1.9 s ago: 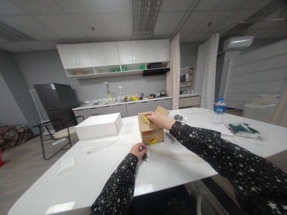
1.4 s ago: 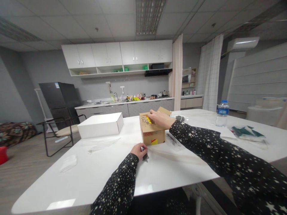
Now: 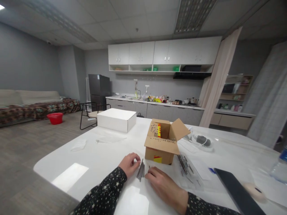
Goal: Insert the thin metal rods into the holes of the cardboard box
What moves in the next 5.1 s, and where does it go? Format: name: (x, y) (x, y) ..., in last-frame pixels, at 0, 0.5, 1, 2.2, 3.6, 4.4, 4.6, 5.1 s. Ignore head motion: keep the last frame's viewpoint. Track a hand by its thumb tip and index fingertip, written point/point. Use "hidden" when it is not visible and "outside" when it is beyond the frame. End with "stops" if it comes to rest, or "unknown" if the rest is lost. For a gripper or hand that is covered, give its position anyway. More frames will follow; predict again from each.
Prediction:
thin metal rod: (150, 167) (150, 180) (149, 175) (148, 178) (147, 179) (148, 179) (152, 173) (158, 154)
left hand: (139, 162)/(139, 163) (136, 169)/(137, 172) (137, 173)/(137, 174) (137, 183)/(141, 177) (141, 181)/(143, 174) (123, 157)/(122, 159) stops
right hand: (153, 179)/(146, 183) (152, 185)/(145, 179) (151, 181)/(147, 174) (149, 182)/(145, 180) (149, 183)/(142, 182) (151, 181)/(144, 180) (154, 175)/(149, 174) (164, 163)/(160, 155)

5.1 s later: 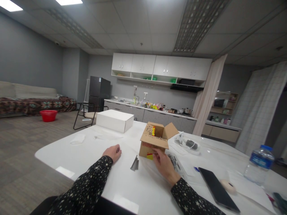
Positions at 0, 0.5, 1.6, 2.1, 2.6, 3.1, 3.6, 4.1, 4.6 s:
thin metal rod: (151, 149) (152, 149) (152, 153) (152, 153) (152, 153) (151, 154) (156, 136) stops

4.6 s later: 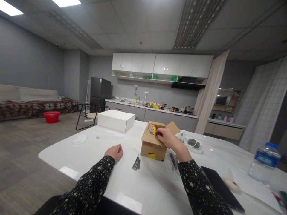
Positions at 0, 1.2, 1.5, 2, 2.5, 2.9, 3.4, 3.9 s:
right hand: (158, 135)/(155, 136) (158, 134)/(156, 136) (158, 134)/(155, 136) (159, 132)/(156, 134) (158, 135)/(155, 135) (158, 134)/(155, 135) (159, 130)/(155, 131) (161, 129)/(157, 128)

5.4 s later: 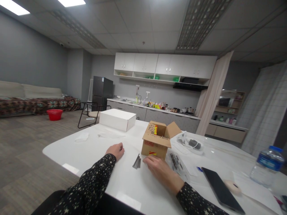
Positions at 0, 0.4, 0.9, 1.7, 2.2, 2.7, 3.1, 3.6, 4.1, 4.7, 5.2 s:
right hand: (150, 164)/(145, 166) (145, 168)/(141, 171) (145, 167)/(143, 167) (144, 169)/(140, 169) (142, 168)/(139, 167) (142, 169)/(138, 169) stops

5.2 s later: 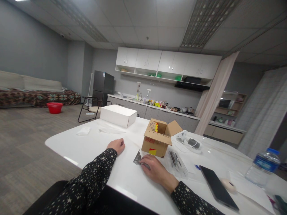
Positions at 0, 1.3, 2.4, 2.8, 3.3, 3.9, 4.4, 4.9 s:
thin metal rod: hidden hidden hidden hidden (143, 161) (143, 161) (151, 153) (161, 135)
right hand: (143, 165)/(139, 165) (146, 164)/(142, 164) (145, 164)/(141, 164) (143, 164)/(139, 164) (145, 163)/(140, 162) (144, 163)/(139, 163) (152, 155)/(150, 158) (163, 137)/(161, 139)

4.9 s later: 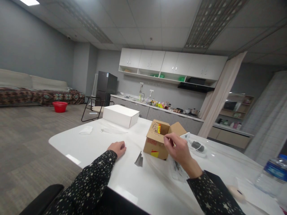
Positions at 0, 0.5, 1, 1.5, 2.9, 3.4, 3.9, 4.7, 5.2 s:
thin metal rod: (165, 137) (166, 131) (163, 133) stops
right hand: (166, 139)/(164, 141) (168, 130)/(166, 129) (166, 135)/(163, 133) stops

